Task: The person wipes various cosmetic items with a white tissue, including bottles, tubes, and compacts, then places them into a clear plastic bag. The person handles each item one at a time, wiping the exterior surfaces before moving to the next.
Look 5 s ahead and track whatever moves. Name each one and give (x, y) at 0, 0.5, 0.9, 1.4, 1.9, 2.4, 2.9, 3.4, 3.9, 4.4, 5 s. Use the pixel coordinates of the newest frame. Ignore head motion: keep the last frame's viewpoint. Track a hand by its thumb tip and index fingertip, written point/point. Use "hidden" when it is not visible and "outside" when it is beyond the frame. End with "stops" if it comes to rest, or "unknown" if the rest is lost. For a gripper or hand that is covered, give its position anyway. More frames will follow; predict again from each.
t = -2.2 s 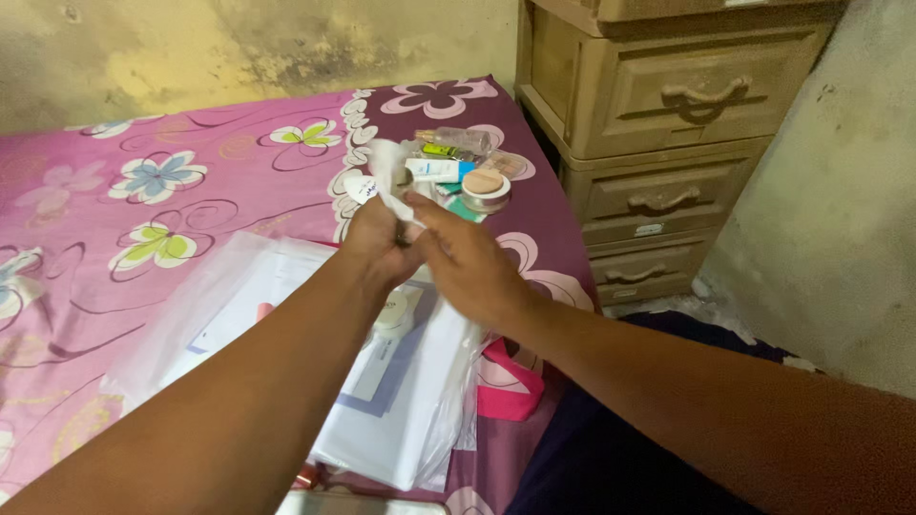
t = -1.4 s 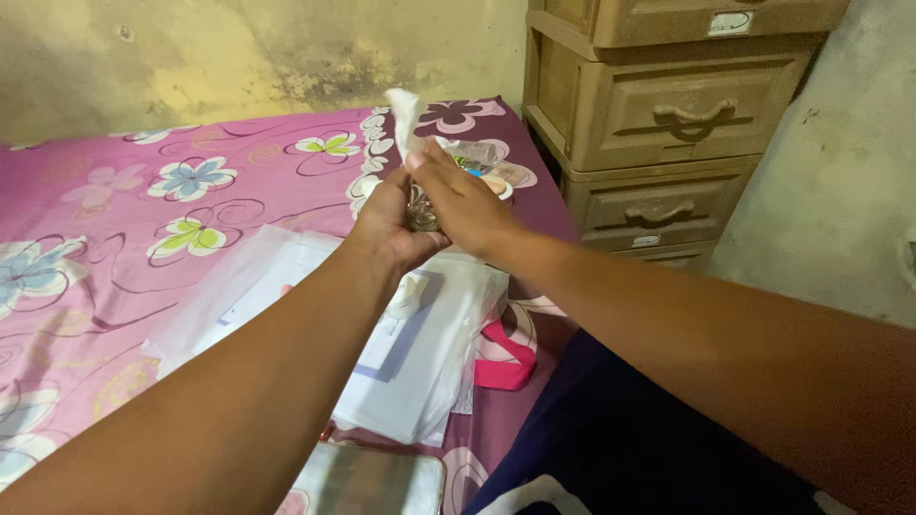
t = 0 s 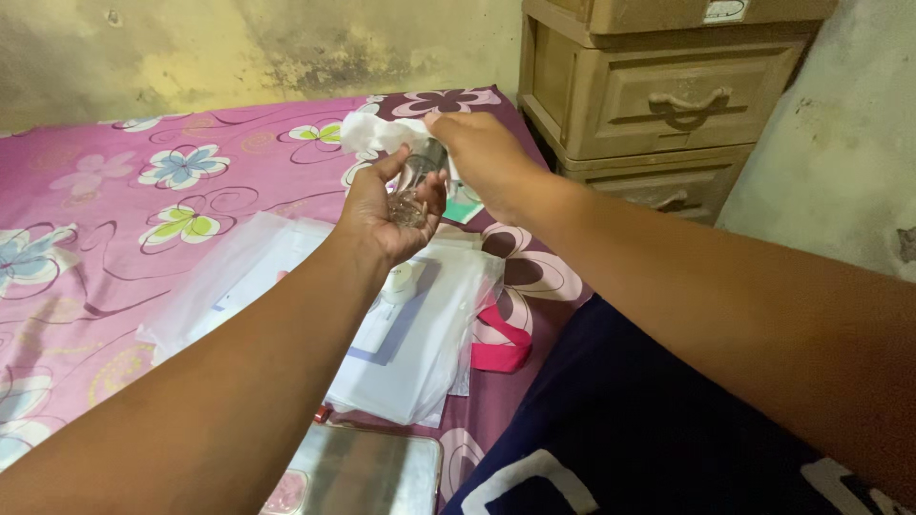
white tissue: (381, 136) (411, 121) (370, 146) (470, 143) (423, 168) (479, 250) (465, 260) (489, 239) (490, 241) (480, 252) (474, 249)
glass perfume bottle with metal cap: (417, 186) (435, 182) (406, 180) (424, 189) (450, 203) (318, 258) (337, 269) (331, 284) stops
white lotion bottle with purple label: (373, 172) (373, 172) (373, 172) (373, 172) (373, 172) (373, 172) (373, 172) (373, 172) (373, 172) (424, 159) (420, 163)
left hand: (407, 148)/(435, 171) (418, 138)/(440, 156) (385, 140)/(398, 136) (428, 131)/(448, 125) (405, 175)/(428, 188) (309, 243)/(298, 262) (329, 279)/(304, 291) (359, 239)/(323, 227) (403, 187)/(403, 192) (406, 174)/(406, 180) (405, 183)/(405, 190)
right hand: (428, 113)/(415, 143) (452, 139)/(435, 124) (413, 185)/(394, 155) (426, 145)/(447, 93) (443, 202)/(449, 187) (500, 231)/(505, 237) (483, 236)/(478, 245) (528, 210)/(516, 214) (529, 232)/(518, 229) (521, 238)/(514, 234) (516, 234)/(505, 231)

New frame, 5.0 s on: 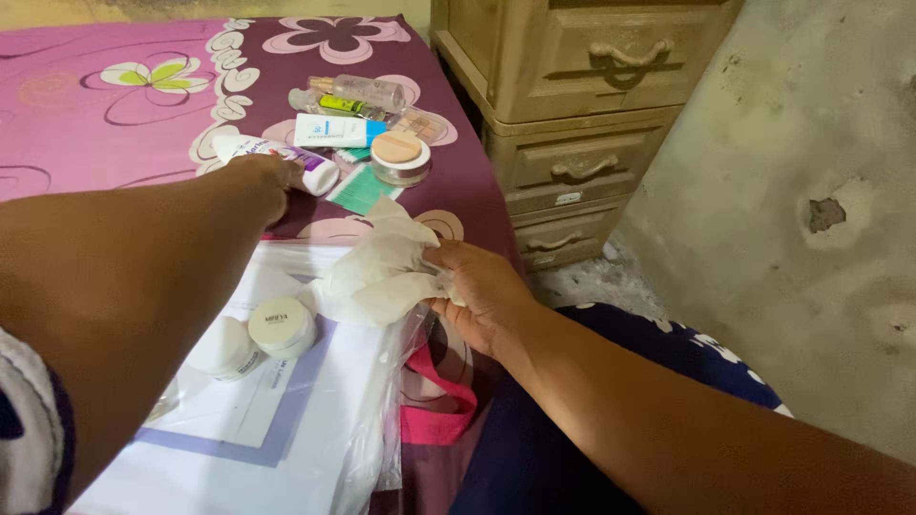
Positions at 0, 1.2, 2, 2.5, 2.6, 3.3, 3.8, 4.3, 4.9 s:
white tissue: (379, 269) (379, 132) (305, 131) (251, 202) (286, 134) (357, 108) (339, 158) (301, 287) (393, 243)
white lotion bottle with purple label: (279, 162) hidden hidden hidden hidden hidden (248, 255) (192, 251) (42, 321)
left hand: (292, 167)/(292, 174) (275, 244)/(351, 242) (296, 198)/(356, 213) (241, 201)/(302, 192) (246, 179)/(320, 181) (314, 178)/(372, 191) (234, 145)/(300, 144) (223, 158)/(294, 170) (188, 249)/(170, 266)
right hand: (433, 250)/(420, 244) (302, 203)/(306, 155) (342, 101)/(343, 96) (233, 311)/(214, 222) (272, 202)/(308, 161) (336, 136)/(351, 97) (350, 156)/(298, 173) (195, 381)/(264, 260) (372, 272)/(393, 231)

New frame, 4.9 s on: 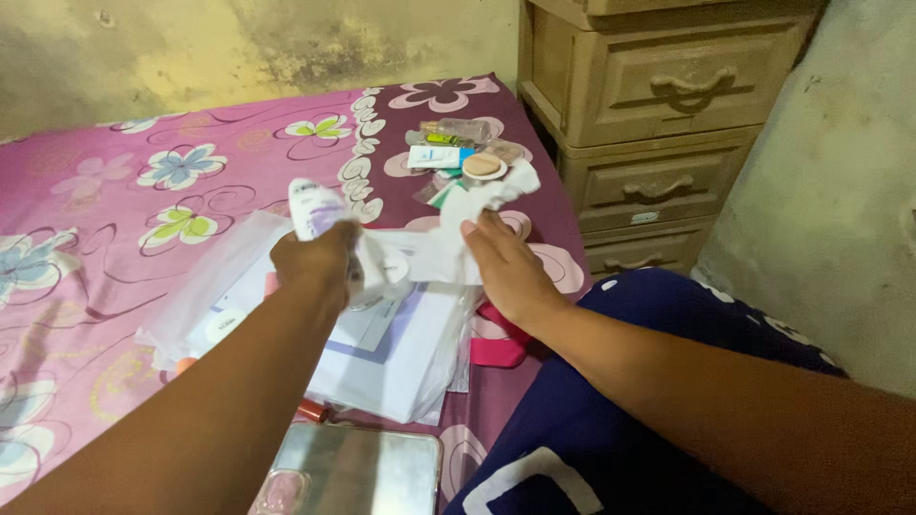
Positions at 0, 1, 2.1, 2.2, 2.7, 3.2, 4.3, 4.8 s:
white tissue: (479, 212) (479, 241) (496, 244) (508, 232) (507, 243) (502, 244) (491, 165) (496, 183)
white lotion bottle with purple label: (323, 226) (351, 278) (362, 251) stops
flat green and pink packet: (442, 193) (442, 193) (442, 193) (442, 193) (442, 193) (454, 202) (459, 212) (464, 227)
left hand: (353, 223)/(339, 237) (349, 248)/(328, 270) (361, 236)/(335, 217) (381, 224)/(356, 204) (458, 209)/(450, 205) (442, 195)/(442, 204) (441, 182)/(467, 183) (457, 190)/(483, 190)
right hand: (467, 225)/(478, 208) (464, 231)/(450, 254) (512, 234)/(517, 217) (519, 222)/(523, 207) (528, 230)/(525, 226) (524, 214)/(511, 214) (467, 221)/(471, 199) (464, 231)/(462, 200)

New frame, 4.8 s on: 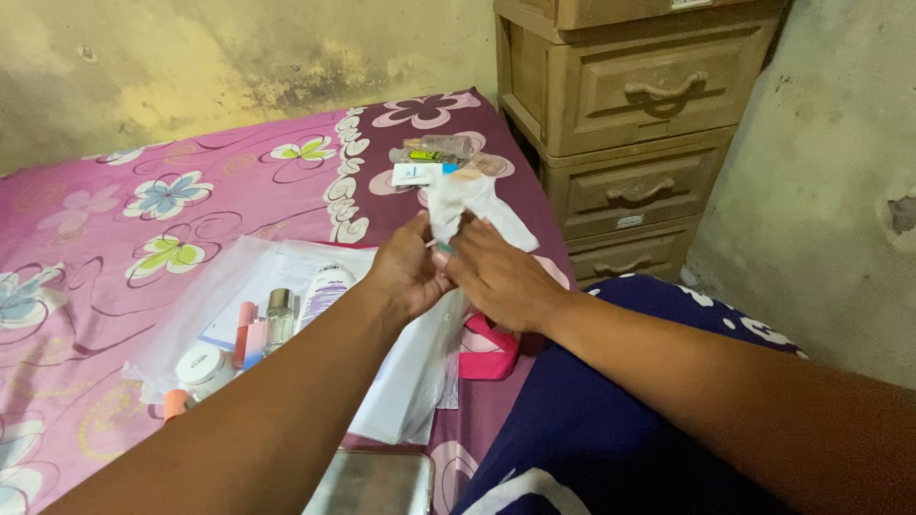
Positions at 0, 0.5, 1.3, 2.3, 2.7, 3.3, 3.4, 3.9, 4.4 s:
white tissue: (469, 205) (463, 204) (477, 240) (456, 211) (465, 200) (459, 257) (460, 259) (461, 261) (485, 233)
flat green and pink packet: (442, 248) (436, 245) (455, 197) (419, 216) (431, 243) (300, 293) (297, 309) (318, 318) (302, 322)
left hand: (435, 210)/(462, 208) (438, 214)/(460, 209) (440, 191)/(442, 210) (398, 197)/(431, 195) (427, 221)/(450, 214) (280, 275)/(286, 273) (283, 292)/(281, 291) (304, 301)/(262, 306) (375, 221)/(347, 209)
right hand: (439, 256)/(437, 223) (448, 262)/(453, 264) (510, 181)/(460, 210) (453, 260)/(445, 261) (450, 248)/(437, 224) (483, 258)/(470, 255) (487, 260)/(462, 249) (492, 259)/(473, 253) (517, 246)/(505, 241)

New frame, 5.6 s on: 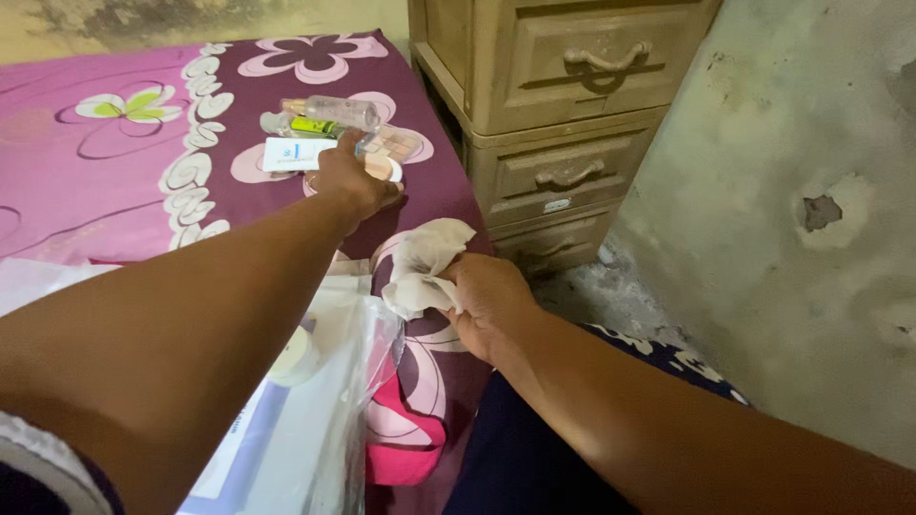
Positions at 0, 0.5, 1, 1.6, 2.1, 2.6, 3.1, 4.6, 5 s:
white tissue: (424, 266) (419, 266) (413, 267) (234, 324) (371, 334) (411, 293) (397, 298) (254, 291) (262, 293)
round powder jar with white lid: (381, 176) (364, 198) (206, 264) (171, 421) (106, 420) (261, 513) outside stops
round beige powder puff: (376, 166) (362, 188) (215, 240) (285, 309) (334, 357) (372, 281) (319, 296) hidden hidden
left hand: (402, 193)/(359, 136) (396, 216)/(339, 165) (286, 267)/(207, 205) (308, 374)/(244, 301) (249, 364)/(155, 293) (314, 467)/(267, 377) (318, 280)/(312, 275) (271, 259)/(302, 239) (273, 269)/(307, 248)
right hand: (429, 260)/(423, 252) (432, 257)/(423, 248) (426, 263)/(419, 270) (288, 357)/(274, 339) (381, 344)/(388, 321) (403, 285)/(395, 277) (404, 303)/(403, 288) (363, 353)/(290, 308) (340, 367)/(266, 317)

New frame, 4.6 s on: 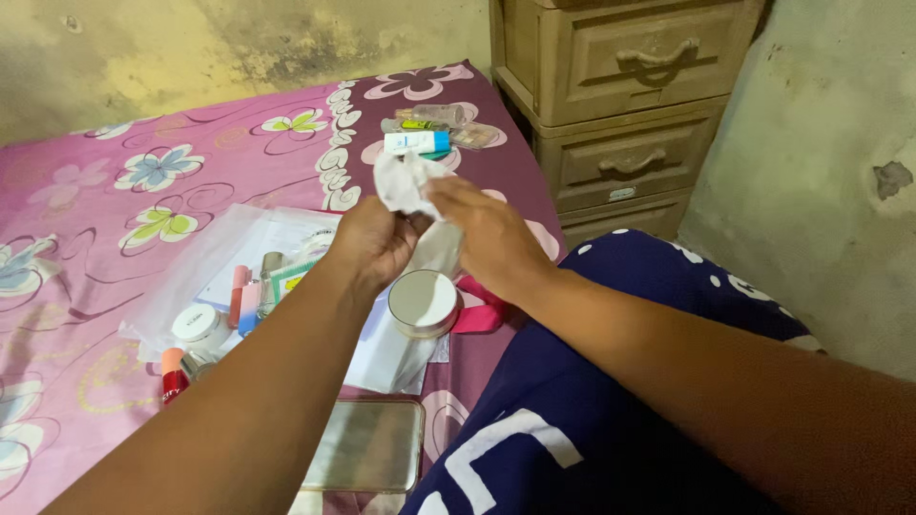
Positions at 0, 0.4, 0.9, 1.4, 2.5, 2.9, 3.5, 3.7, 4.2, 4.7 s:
white tissue: (409, 186) (414, 187) (393, 190) (393, 186) (478, 204) (464, 202) (426, 170) (401, 185) (408, 182) (388, 190)
round beige powder puff: hidden hidden hidden hidden (399, 204) (389, 194) (399, 194) (400, 201) (403, 218) (406, 234)
left hand: (406, 186)/(424, 175) (408, 192)/(427, 180) (409, 209)/(430, 201) (413, 222)/(434, 216) (382, 205)/(382, 192) (367, 178)/(406, 201) (376, 187)/(395, 190) (400, 190)/(411, 188) (384, 190)/(398, 185) (392, 217)/(402, 219)
right hand: (471, 231)/(430, 196) (457, 240)/(417, 200) (456, 241)/(416, 198) (459, 243)/(417, 195) (491, 213)/(482, 214) (488, 204)/(473, 196) (463, 220)/(429, 176) (455, 244)/(414, 208) (460, 253)/(412, 202) (446, 268)/(410, 215)

